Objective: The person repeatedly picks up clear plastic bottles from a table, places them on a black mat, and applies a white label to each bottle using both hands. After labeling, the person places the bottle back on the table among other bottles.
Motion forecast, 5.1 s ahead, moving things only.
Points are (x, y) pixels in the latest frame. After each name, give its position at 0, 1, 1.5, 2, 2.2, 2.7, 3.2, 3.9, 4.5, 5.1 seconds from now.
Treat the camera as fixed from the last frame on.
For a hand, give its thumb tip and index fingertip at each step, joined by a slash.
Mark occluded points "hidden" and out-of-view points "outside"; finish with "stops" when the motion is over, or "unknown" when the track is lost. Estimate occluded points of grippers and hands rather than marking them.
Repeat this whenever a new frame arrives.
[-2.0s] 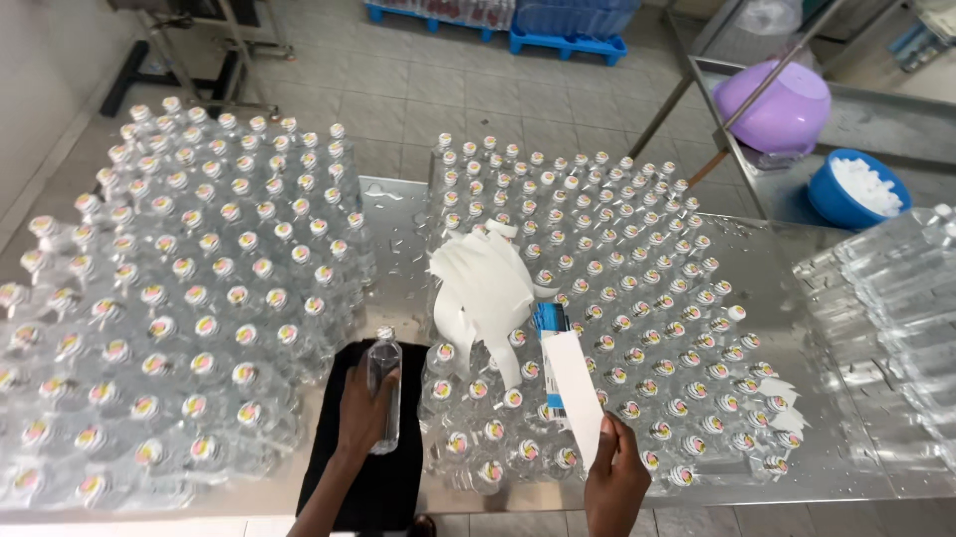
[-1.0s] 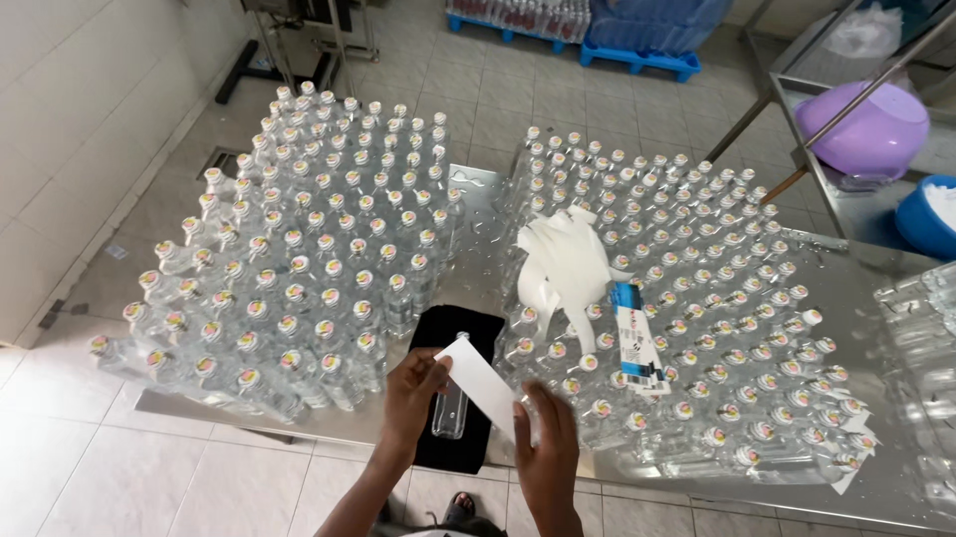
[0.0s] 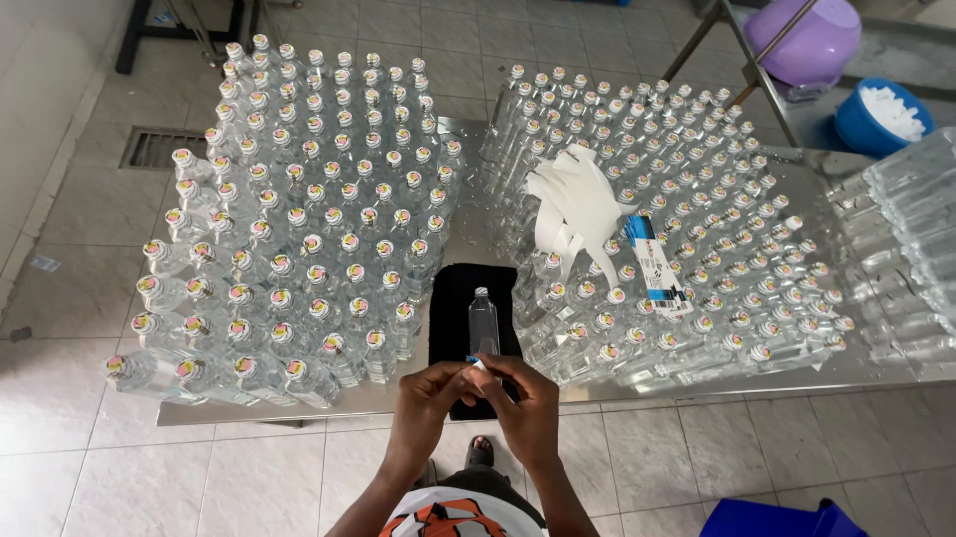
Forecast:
blue and white label: (476, 368) (504, 364) (545, 353) (615, 340) (628, 344) (676, 314) (768, 345) (606, 291) (497, 358) (476, 365)
white backing strip: (476, 371) (504, 364) (539, 360) (603, 350) (625, 345) (619, 273) (565, 181) hidden hidden hidden
left hand: (471, 375)/(482, 374) (485, 344)/(491, 343) (530, 339)/(523, 315) (635, 344)/(630, 324) (633, 332)/(641, 328) (604, 248)/(615, 252) (562, 157)/(548, 146) (585, 329)/(573, 295) (476, 355)/(479, 359) (458, 368)/(455, 383)
right hand: (479, 374)/(478, 358) (540, 383)/(536, 372) (574, 345)/(566, 344) (613, 351)/(607, 347) (631, 351)/(622, 344) (707, 346)/(698, 336) (783, 366)/(780, 357) (643, 313)/(619, 292) (525, 380)/(516, 370) (504, 360)/(506, 363)

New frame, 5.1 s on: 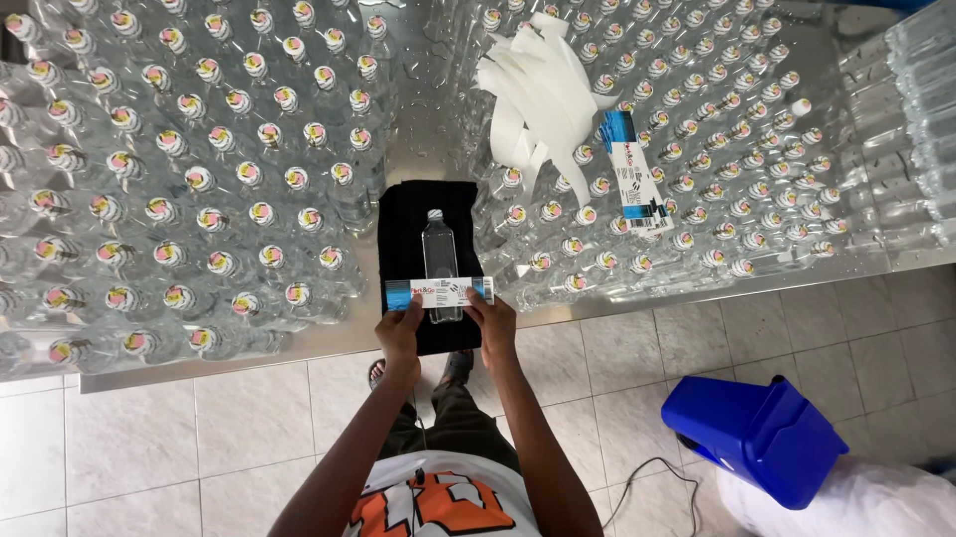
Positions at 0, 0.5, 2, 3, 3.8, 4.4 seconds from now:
clear plastic bottle: (441, 268) (441, 268) (441, 264) (430, 263) (435, 260) (440, 346)
blue and white label: (438, 292) (439, 295) (438, 297) (414, 282) (407, 294) (423, 341)
left hand: (419, 297)/(418, 311) (421, 298)/(417, 305) (428, 298)/(425, 309) (412, 292)/(410, 303) (399, 337)/(356, 314) (422, 354)/(392, 319)
right hand: (467, 287)/(470, 287) (467, 289)/(468, 291) (461, 291)/(460, 302) (414, 274)/(428, 274) (430, 284)/(424, 262) (416, 373)/(414, 318)

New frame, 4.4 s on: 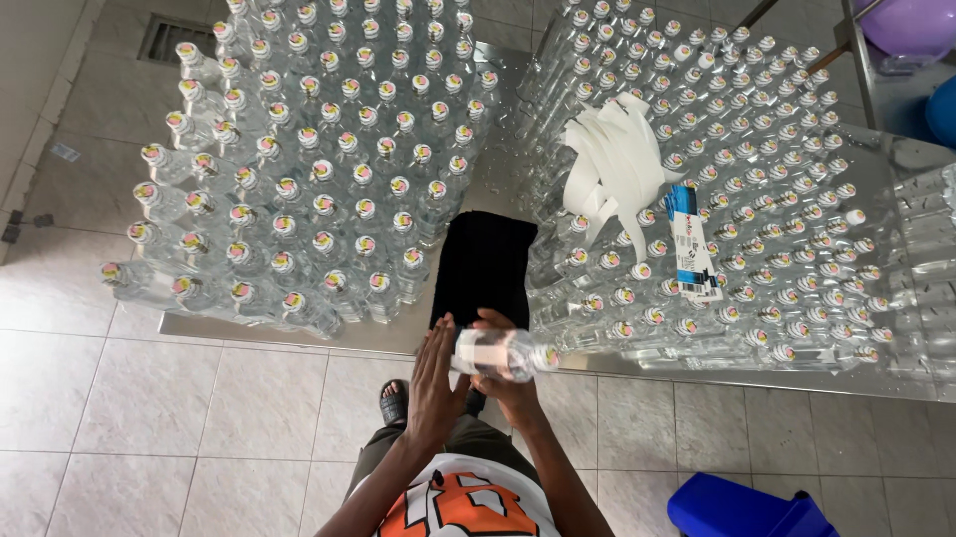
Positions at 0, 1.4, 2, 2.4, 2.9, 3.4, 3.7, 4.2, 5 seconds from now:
clear plastic bottle: (500, 355) (366, 329) (351, 324) stops
blue and white label: (478, 352) (375, 337) hidden hidden hidden (363, 327) stops
left hand: (470, 366)/(453, 327) (366, 350)/(350, 354) (352, 349)/(346, 349) (377, 360)/(386, 353) (486, 342)/(523, 326) (548, 265)/(541, 242) (598, 213)/(541, 167) (608, 210)/(573, 167) (641, 145)/(609, 148)
right hand: (472, 376)/(478, 327) (351, 347)/(379, 324) (351, 348)/(370, 335) (380, 375)/(376, 363) (523, 376)/(514, 315) (649, 318)/(674, 271) (651, 206)/(683, 156) (613, 173)/(643, 130) (620, 163)/(629, 134)

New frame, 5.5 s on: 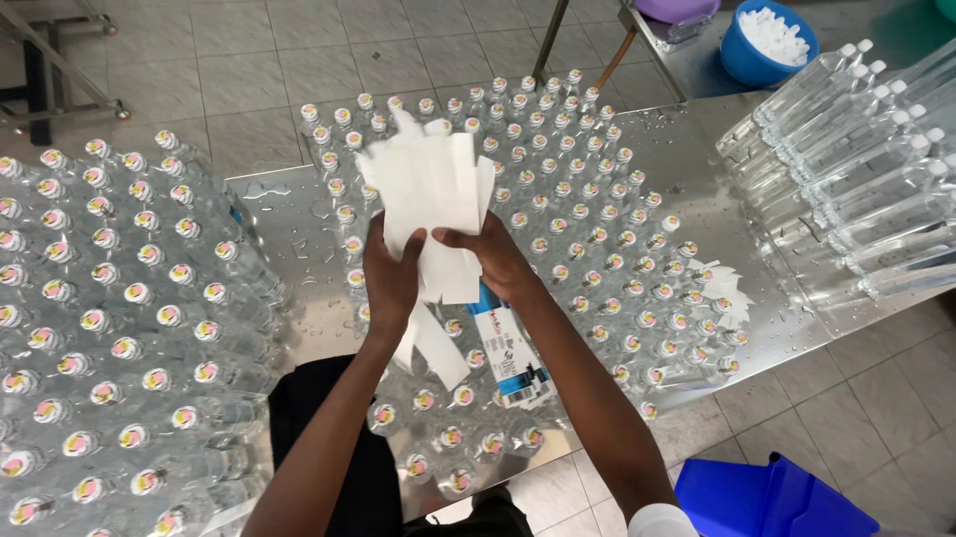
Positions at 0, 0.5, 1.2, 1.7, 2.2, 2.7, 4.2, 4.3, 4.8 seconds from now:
bunch of white backing strips: (429, 201) (696, 184) (701, 307) (737, 296) stops
folded white backing strips: hidden (435, 320) (435, 320) (435, 320) (407, 305) (342, 308) (406, 426) (406, 428) (415, 387)
long white backing strip: (438, 346) (438, 346) (438, 346) (438, 346) (438, 346) (438, 346) (438, 346) (438, 346) (429, 327)
left hand: (423, 227)/(402, 213) (682, 215)/(679, 219) (338, 389)/(338, 367) (416, 333)/(371, 310) (421, 313)/(401, 312) (361, 294)/(352, 286) (429, 381)/(437, 388) (433, 378)/(438, 387) (432, 345)/(423, 366)
right hand: (422, 237)/(432, 204) (666, 231)/(678, 201) (712, 317)/(746, 293) (715, 241)/(725, 218) (446, 262)/(436, 251) (452, 254)/(446, 246) (400, 219)/(396, 205) (395, 220)/(391, 210) (420, 283)/(414, 271)

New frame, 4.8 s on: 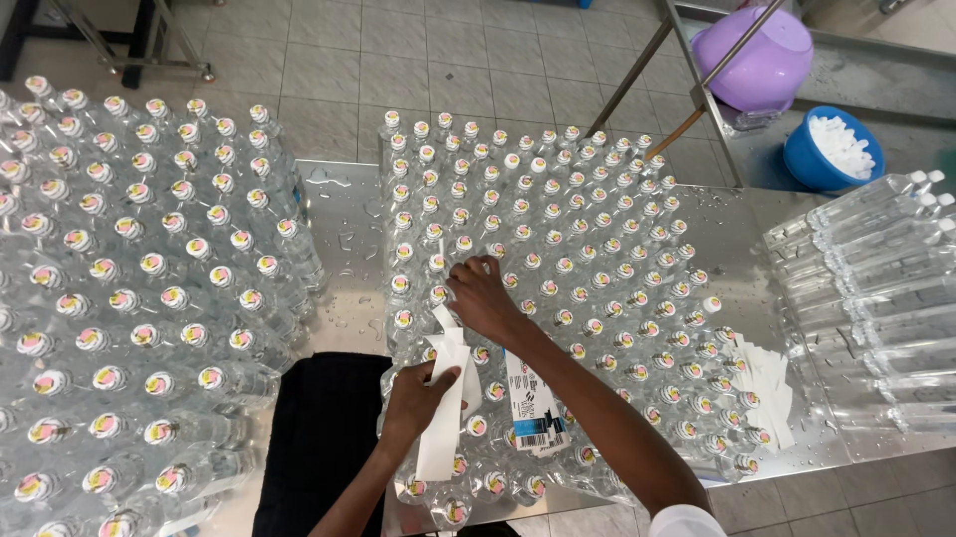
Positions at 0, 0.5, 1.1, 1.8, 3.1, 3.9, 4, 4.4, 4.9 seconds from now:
folded white backing strips: (444, 410) (429, 334) (673, 349) (801, 373) hidden hidden hidden hidden hidden
long white backing strip: (460, 352) (448, 312) (683, 295) (813, 339) hidden hidden hidden hidden hidden
curled white backing strip: (470, 247) (503, 269) hidden hidden hidden hidden hidden hidden hidden
stack of blue and white labels: (532, 395) (532, 395) (532, 395) (532, 395) (523, 386) (528, 361) (525, 356) (560, 360) (553, 369)
left hand: (457, 370)/(444, 389) (426, 366)/(429, 350) (627, 325)/(625, 320) (843, 350)/(806, 290) (419, 534)/(354, 458) (434, 523)/(372, 440) (424, 531)/(364, 447) (400, 515)/(344, 446) (380, 513)/(321, 458)
right hand: (455, 305)/(452, 291) (499, 292)/(491, 287) (681, 307)/(666, 290) (785, 362)/(787, 358) (529, 389)/(565, 345) (513, 357)/(545, 327) (512, 356)/(543, 325) (536, 362)/(553, 319) (539, 375)/(563, 336)

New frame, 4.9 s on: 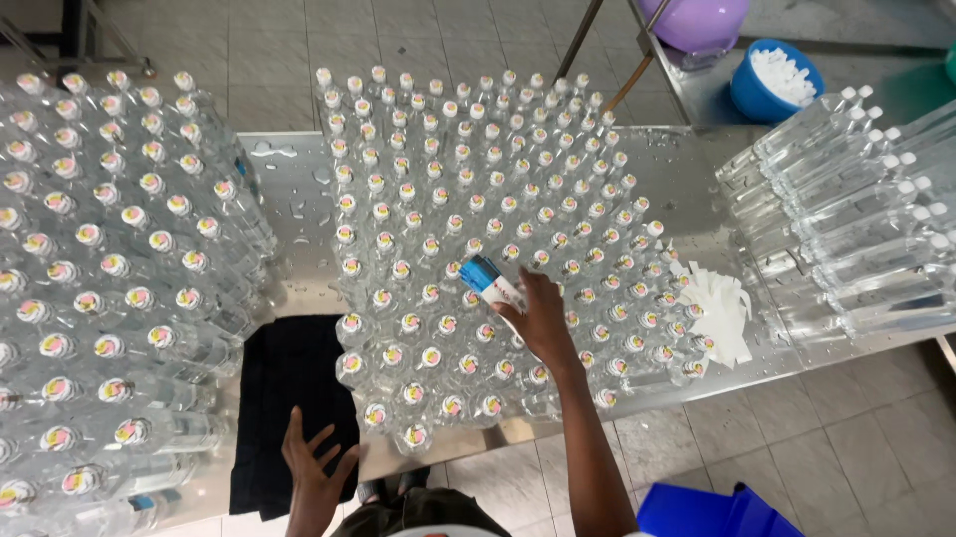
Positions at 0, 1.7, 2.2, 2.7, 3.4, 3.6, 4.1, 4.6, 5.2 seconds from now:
blue and white label: hidden hidden hidden (581, 410) (461, 485) (398, 482) (287, 485) (220, 444) (175, 468)
clear plastic bottle: (327, 98) (329, 131) (294, 156) (248, 338) (332, 395) (327, 400) (285, 458) stops
left hand: (356, 449)/(294, 407) (330, 105)/(340, 82) (294, 111)/(288, 94) (250, 295)/(246, 271) (320, 336)/(312, 340) (306, 359)/(300, 339) (219, 440)/(226, 414) (190, 438)/(203, 425) (146, 452)/(178, 442)

